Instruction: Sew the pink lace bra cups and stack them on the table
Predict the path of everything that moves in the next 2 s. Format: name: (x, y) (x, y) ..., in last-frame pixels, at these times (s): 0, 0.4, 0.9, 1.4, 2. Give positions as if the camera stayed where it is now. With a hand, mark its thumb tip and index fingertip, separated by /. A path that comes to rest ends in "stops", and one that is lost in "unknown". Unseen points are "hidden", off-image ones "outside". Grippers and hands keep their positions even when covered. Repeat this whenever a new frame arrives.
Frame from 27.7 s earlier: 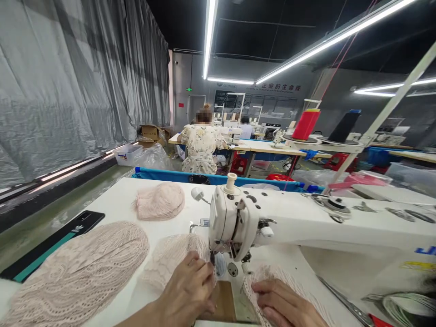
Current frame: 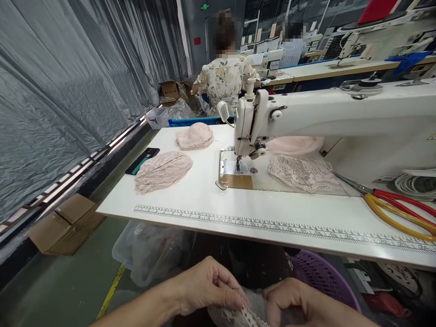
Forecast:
pink lace bra cup with sheer mesh lining: (244, 312) (241, 307) (248, 304) stops
left hand: (251, 309)/(250, 305) outside/(246, 312) outside/(242, 314) (260, 326)/(244, 312) (262, 323)/(243, 310)
right hand: outside (256, 318)/outside (262, 299)/(269, 318) (262, 305)/(271, 316) (262, 296)/(272, 313)

